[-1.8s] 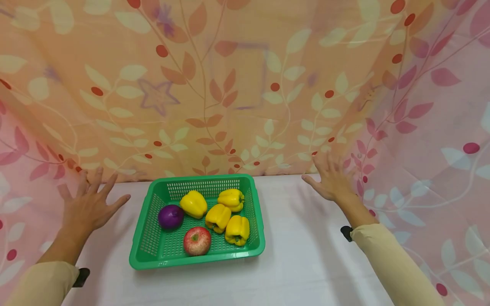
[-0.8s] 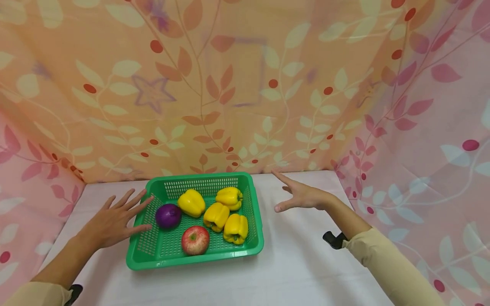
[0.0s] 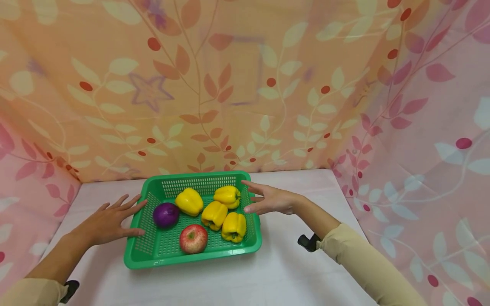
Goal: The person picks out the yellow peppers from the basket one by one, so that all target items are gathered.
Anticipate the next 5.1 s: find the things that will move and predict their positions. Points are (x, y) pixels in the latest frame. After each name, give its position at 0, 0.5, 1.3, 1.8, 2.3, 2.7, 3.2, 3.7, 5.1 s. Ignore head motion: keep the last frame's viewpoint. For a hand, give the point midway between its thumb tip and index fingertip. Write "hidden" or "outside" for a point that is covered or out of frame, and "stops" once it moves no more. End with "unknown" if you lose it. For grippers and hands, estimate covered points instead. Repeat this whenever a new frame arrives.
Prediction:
yellow bell pepper: (234, 227) (234, 227) (235, 231) (234, 234) (231, 236) (229, 237) (228, 236) (223, 206) (290, 183)
right hand: (242, 196) (230, 206) (225, 209) (223, 219) (219, 226) (220, 227) (220, 225) (218, 198) (292, 172)

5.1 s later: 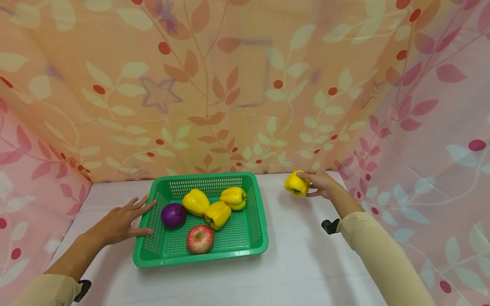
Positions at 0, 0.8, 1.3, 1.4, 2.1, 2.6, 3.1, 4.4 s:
yellow bell pepper: (297, 184) (309, 193) stops
right hand: (299, 174) (313, 184) (311, 184) (311, 184) (310, 185) (304, 176) (270, 162) (232, 182)

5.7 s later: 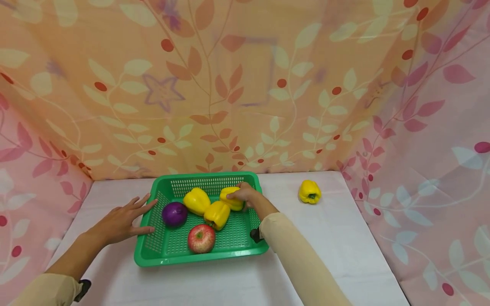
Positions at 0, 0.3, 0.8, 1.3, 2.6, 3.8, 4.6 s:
yellow bell pepper: (232, 198) (231, 198) (232, 198) (239, 182) (281, 180) (279, 189) (279, 189)
right hand: (230, 193) (230, 194) (230, 193) (235, 176) (281, 173) (282, 172) (242, 169)

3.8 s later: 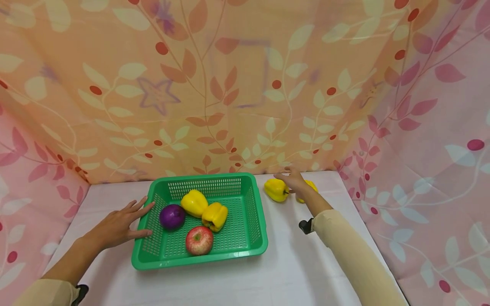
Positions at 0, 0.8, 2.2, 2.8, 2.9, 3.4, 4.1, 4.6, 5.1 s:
yellow bell pepper: (214, 217) (214, 217) (214, 217) (214, 217) (214, 217) (213, 217) (215, 214) (218, 203) (244, 202)
right hand: (279, 172) (239, 171) (208, 202) (208, 211) (208, 212) (208, 213) (210, 209) (214, 198) (241, 197)

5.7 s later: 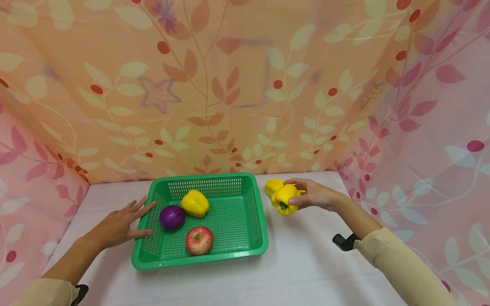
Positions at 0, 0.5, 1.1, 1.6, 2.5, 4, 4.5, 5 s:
yellow bell pepper: (286, 200) (305, 205) (311, 213) (313, 216) (314, 215) stops
right hand: (285, 194) (304, 199) (311, 207) (314, 210) (316, 209) (235, 176) (209, 186) (198, 196)

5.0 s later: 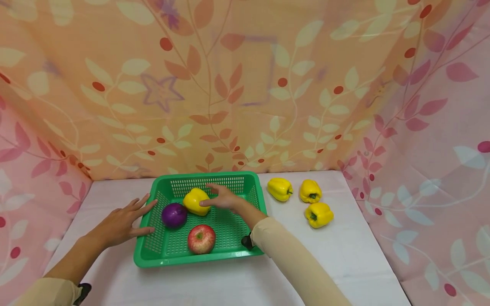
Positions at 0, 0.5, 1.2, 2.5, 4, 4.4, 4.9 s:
yellow bell pepper: (197, 201) (197, 202) (197, 201) (236, 187) (288, 209) (287, 213) (287, 214)
right hand: (200, 194) (197, 197) (198, 199) (236, 185) (291, 206) (290, 210) (291, 212)

